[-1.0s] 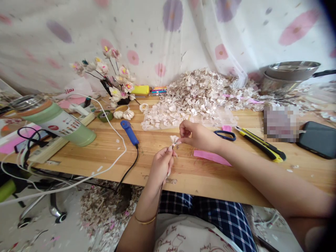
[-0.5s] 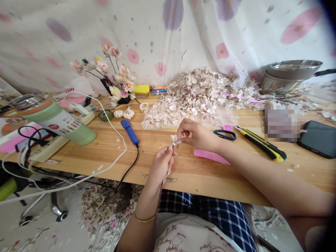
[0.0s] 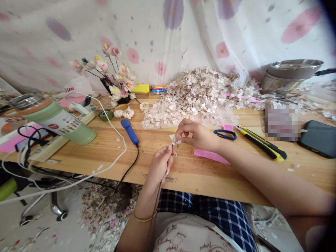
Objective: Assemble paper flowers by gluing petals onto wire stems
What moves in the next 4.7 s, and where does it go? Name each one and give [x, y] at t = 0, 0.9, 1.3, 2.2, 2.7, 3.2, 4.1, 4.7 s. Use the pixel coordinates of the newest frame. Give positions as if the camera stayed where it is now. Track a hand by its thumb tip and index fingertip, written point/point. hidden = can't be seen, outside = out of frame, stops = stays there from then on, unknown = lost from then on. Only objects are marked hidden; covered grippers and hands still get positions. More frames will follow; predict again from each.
right hand: [178, 140]/[176, 139] [180, 139]/[174, 142] [179, 140]/[174, 142] [181, 138]/[176, 141] [180, 142]/[175, 144] [180, 141]/[176, 145] [181, 141]/[175, 145] [183, 130]/[182, 131]

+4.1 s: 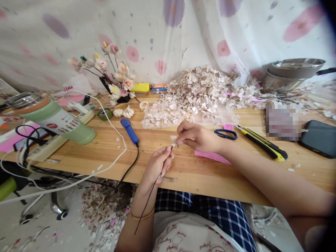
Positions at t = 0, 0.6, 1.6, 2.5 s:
white paper flower on wire stem: [173, 141] [171, 141] [169, 149] [154, 122]
left hand: [173, 146]/[173, 156] [169, 147]/[170, 158] [178, 144]/[177, 150] [164, 135]/[168, 142]
right hand: [181, 140]/[176, 145] [184, 130]/[183, 131] [180, 130]/[182, 131] [241, 86]/[244, 80]

